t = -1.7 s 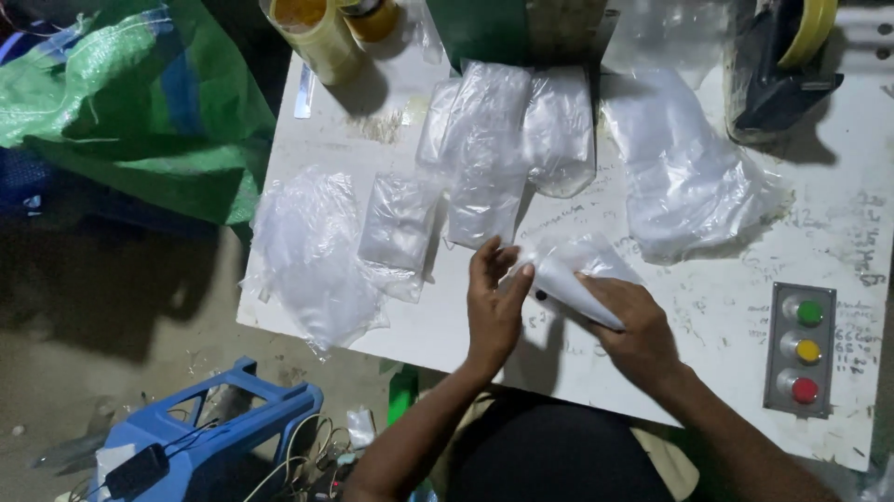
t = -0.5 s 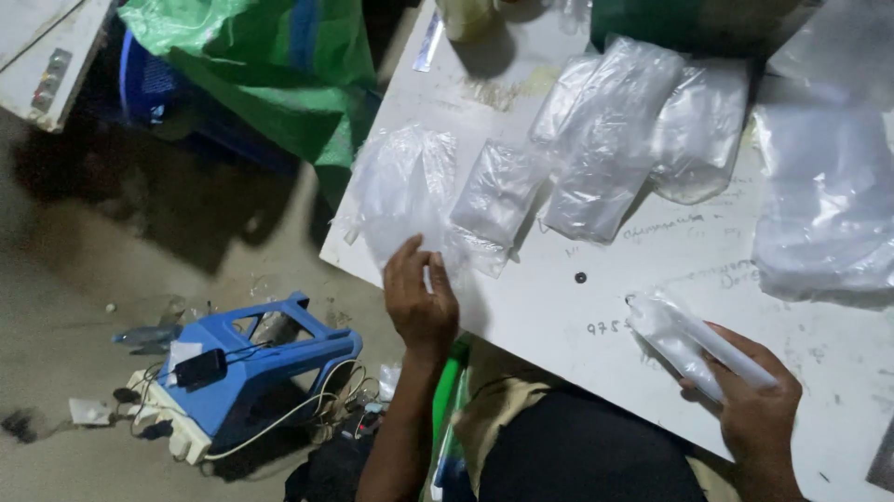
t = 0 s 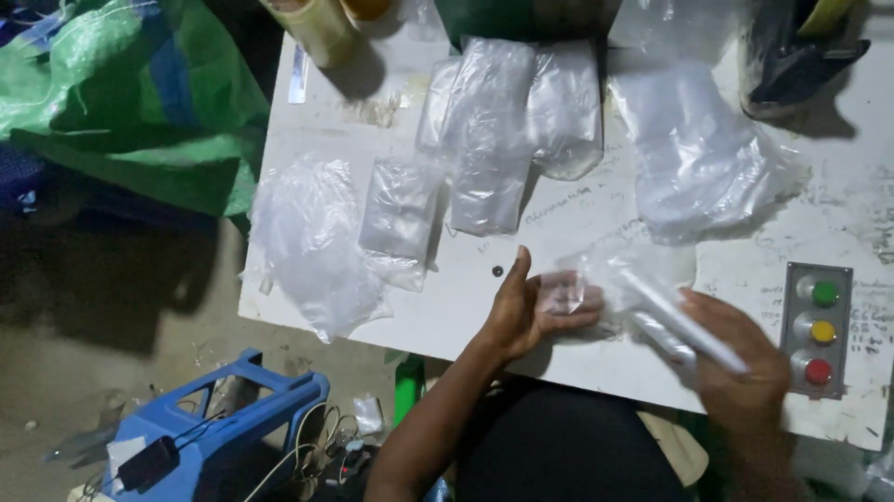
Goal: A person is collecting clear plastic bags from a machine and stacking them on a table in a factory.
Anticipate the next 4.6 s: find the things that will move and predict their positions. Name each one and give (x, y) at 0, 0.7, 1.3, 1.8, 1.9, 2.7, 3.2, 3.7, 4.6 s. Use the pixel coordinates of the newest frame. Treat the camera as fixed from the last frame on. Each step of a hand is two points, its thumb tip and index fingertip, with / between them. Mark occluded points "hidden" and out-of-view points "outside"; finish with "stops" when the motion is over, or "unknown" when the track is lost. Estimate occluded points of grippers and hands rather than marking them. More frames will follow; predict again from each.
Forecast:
stack of clear plastic bags: (673, 318) (627, 320) (583, 314) (647, 297) (657, 299) (555, 267) (509, 272) (503, 277) (503, 277)
stack of clear plastic bags: (698, 153) (698, 153) (698, 153) (698, 153) (698, 153) (698, 153) (698, 153) (674, 222) (664, 237)
single clear plastic wrapper bag: (594, 290) (597, 286) (613, 266) (627, 265) (629, 259) (555, 267) (509, 272) (503, 277) (503, 277)
left hand: (523, 248)/(579, 275) (589, 289)/(587, 278) (589, 286)/(575, 282) (603, 277)/(625, 266) (606, 284)/(625, 257) (634, 313)/(638, 290) (557, 299)/(550, 251) (642, 220)/(598, 184) (628, 264)/(613, 268)
right hand: (674, 347)/(689, 310) (643, 334)/(636, 299) (600, 333)/(598, 298) (652, 290)/(637, 277) (650, 289)/(654, 272) (654, 271)/(621, 286) (710, 141)/(765, 108) (679, 239)/(684, 221) (691, 299)/(695, 269)

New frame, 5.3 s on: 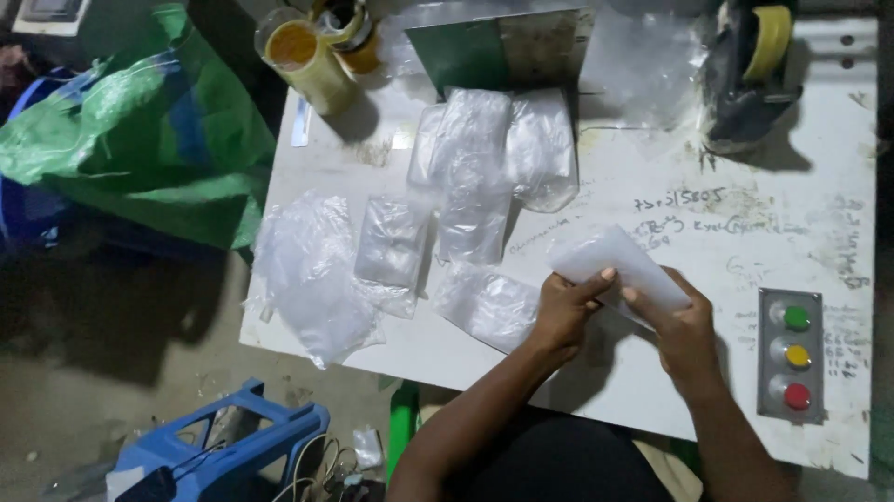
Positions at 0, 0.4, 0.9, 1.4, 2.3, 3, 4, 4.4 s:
stack of clear plastic bags: (617, 273) (624, 309) (635, 304) (831, 313) (672, 322) (651, 310) (617, 269) (628, 288)
single clear plastic wrapper bag: hidden hidden (313, 296) (621, 309) (638, 280) (673, 297) (617, 269) (628, 288)
left hand: (621, 268)/(606, 261) (533, 306)/(523, 270) (310, 317)/(308, 318) (605, 287)/(629, 303) (606, 285)/(612, 273) (607, 292)/(633, 263) (656, 324)/(664, 305) (639, 334)/(651, 282)
right hand: (624, 290)/(637, 268) (614, 314)/(617, 303) (631, 312)/(648, 274) (853, 334)/(852, 324) (677, 334)/(668, 280) (672, 330)/(649, 299) (677, 298)/(642, 294) (754, 314)/(745, 290)

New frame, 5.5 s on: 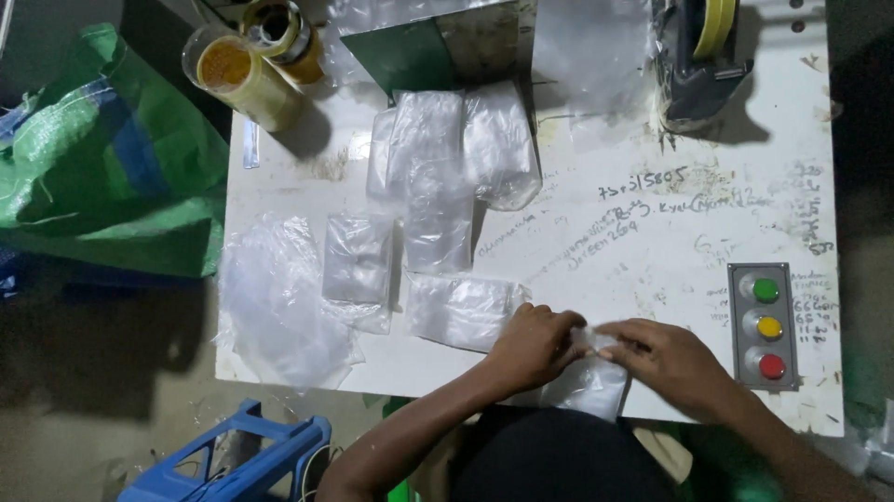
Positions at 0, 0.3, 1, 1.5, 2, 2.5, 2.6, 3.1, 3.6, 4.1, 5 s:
stack of clear plastic bags: (464, 311) (464, 311) (464, 311) (464, 311) (464, 311) (557, 368) (560, 355) (557, 367) (552, 372) (498, 305) (566, 323)
stack of clear plastic bags: (587, 379) (582, 372) (540, 278) (558, 274) (623, 276) (651, 231) stops
single clear plastic wrapper bag: (464, 311) (464, 311) (464, 311) (464, 311) (464, 311) (557, 368) (560, 355) (557, 367) (552, 372) (498, 305) (566, 323)
single clear plastic wrapper bag: (587, 379) (582, 372) (540, 278) (558, 274) (623, 276) (651, 231) stops
left hand: (591, 349)/(583, 324) (585, 342)/(570, 332) (545, 298)/(540, 292) (579, 300)/(576, 294) (532, 379)/(518, 315) (532, 321)/(534, 336) (522, 323)/(522, 300) (535, 326)/(536, 313) (539, 339)/(536, 330) (488, 310)/(483, 306) (558, 310)/(558, 307)
right hand: (606, 345)/(600, 334) (599, 348)/(590, 349) (739, 52)/(740, 67) (583, 287)/(596, 308) (641, 296)/(650, 274) (575, 383)/(571, 367) (589, 352)/(598, 315) (561, 321)/(559, 315) (556, 344)/(573, 353) (809, 45)/(787, 49) (562, 298)/(575, 321)

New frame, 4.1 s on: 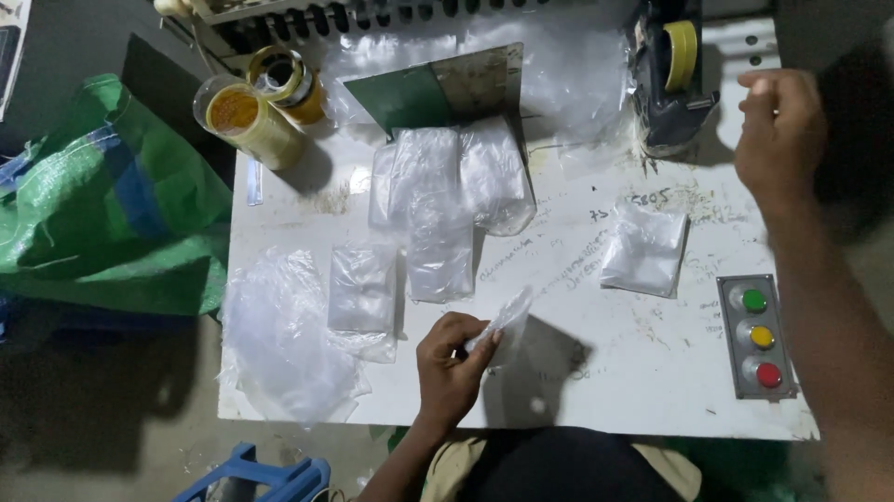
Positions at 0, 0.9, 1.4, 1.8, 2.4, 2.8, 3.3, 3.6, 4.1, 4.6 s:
stack of clear plastic bags: (503, 328) (569, 343) (535, 379) (545, 368) (547, 394) (441, 322) (607, 339) outside hidden hidden
stack of clear plastic bags: (644, 250) (644, 250) (639, 251) (661, 305) (549, 364) (432, 314) (607, 324) outside hidden hidden
single clear plastic wrapper bag: (503, 328) (569, 343) (535, 379) (545, 368) (547, 394) (441, 322) (607, 339) outside hidden hidden
single clear plastic wrapper bag: (644, 250) (644, 250) (639, 251) (661, 305) (549, 364) (432, 314) (607, 324) outside hidden hidden
left hand: (496, 332)/(491, 329) (562, 329)/(562, 327) (510, 356)/(534, 320) (515, 356)/(510, 347) (524, 398)/(527, 354) (435, 321)/(427, 306) (581, 349)/(566, 320) (582, 351)/(585, 341) (402, 259)/(385, 235) (273, 131)/(321, 164)
right hand: (766, 81)/(747, 85) (565, 318)/(578, 340) (638, 260)/(655, 204) (658, 307)/(680, 282) (557, 370)/(571, 317) (541, 380)/(536, 349) (620, 359)/(619, 339) outside (833, 356)/(825, 354) (615, 88)/(619, 103)

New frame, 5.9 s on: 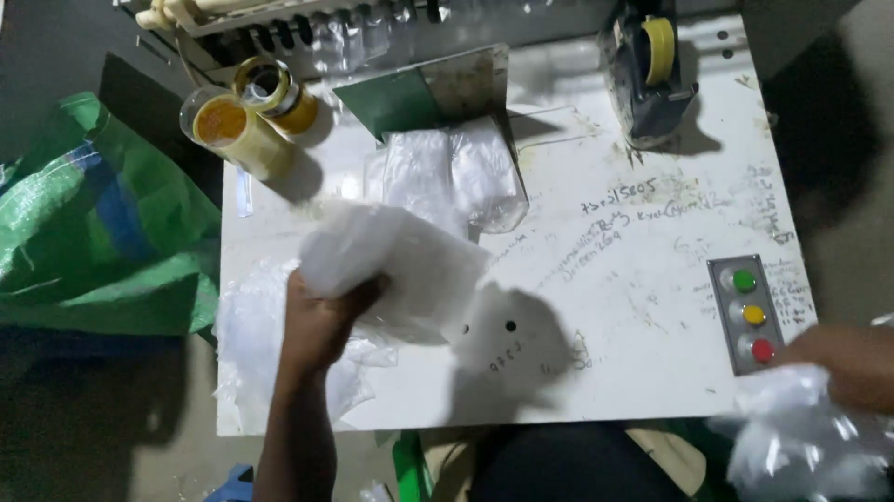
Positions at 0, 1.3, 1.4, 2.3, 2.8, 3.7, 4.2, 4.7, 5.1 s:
stack of clear plastic bags: (391, 268) (524, 356) (522, 353) (525, 340) (513, 354) (548, 363) (567, 342) (580, 335) (571, 338)
stack of clear plastic bags: (799, 432) (638, 283) stops
single clear plastic wrapper bag: hidden hidden hidden hidden hidden (316, 382) (519, 342) (506, 356) (499, 355)
left hand: (384, 284)/(372, 255) (519, 337)/(498, 326) (519, 319)/(498, 310) (496, 340)/(479, 303) (505, 355)/(496, 338) (353, 385)/(362, 381) (469, 336)/(504, 324) (492, 333)/(490, 338) (483, 342)/(475, 348)
right hand: (781, 416)/(783, 421) (526, 331)/(527, 325) (515, 322)/(525, 320) (533, 387)/(514, 352) (523, 374)/(524, 341) (561, 363)/(553, 340) (577, 378)/(562, 342) (591, 345)/(583, 311) (582, 354)/(567, 322)

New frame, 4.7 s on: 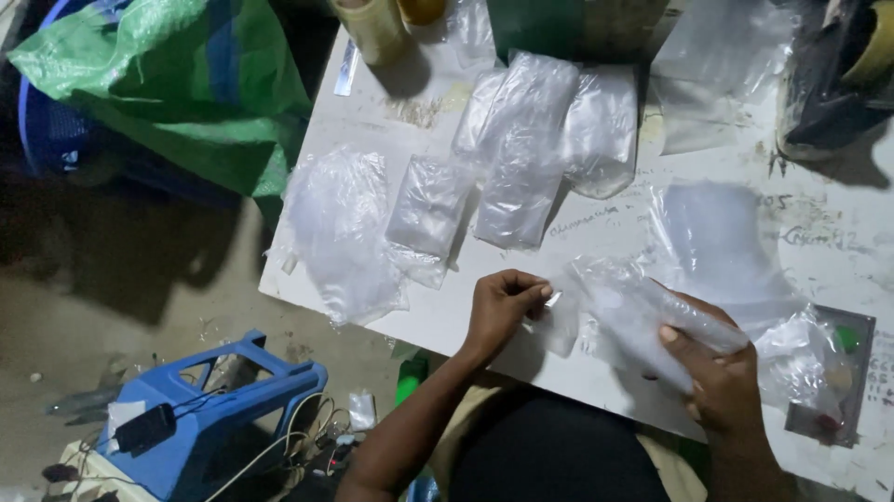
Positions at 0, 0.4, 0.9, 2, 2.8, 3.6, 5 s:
stack of clear plastic bags: (650, 318) (644, 316) (616, 319) (555, 278) (506, 293) stops
stack of clear plastic bags: (733, 279) (733, 279) (733, 279) (733, 279) (719, 298) (673, 354) (662, 277)
single clear plastic wrapper bag: (556, 314) (549, 311) (601, 302) (555, 278) (506, 293) stops
left hand: (551, 287)/(548, 290) (538, 292)/(527, 296) (574, 305)/(573, 302) (603, 351)/(605, 328) (678, 273)/(633, 287) (663, 337)/(654, 324) (655, 291)/(611, 277)
right hand: (657, 332)/(660, 297) (646, 336)/(643, 299) (623, 340)/(625, 310) (602, 293)/(603, 324) (805, 288)/(802, 279) (709, 320)/(690, 309) (662, 293)/(671, 274)

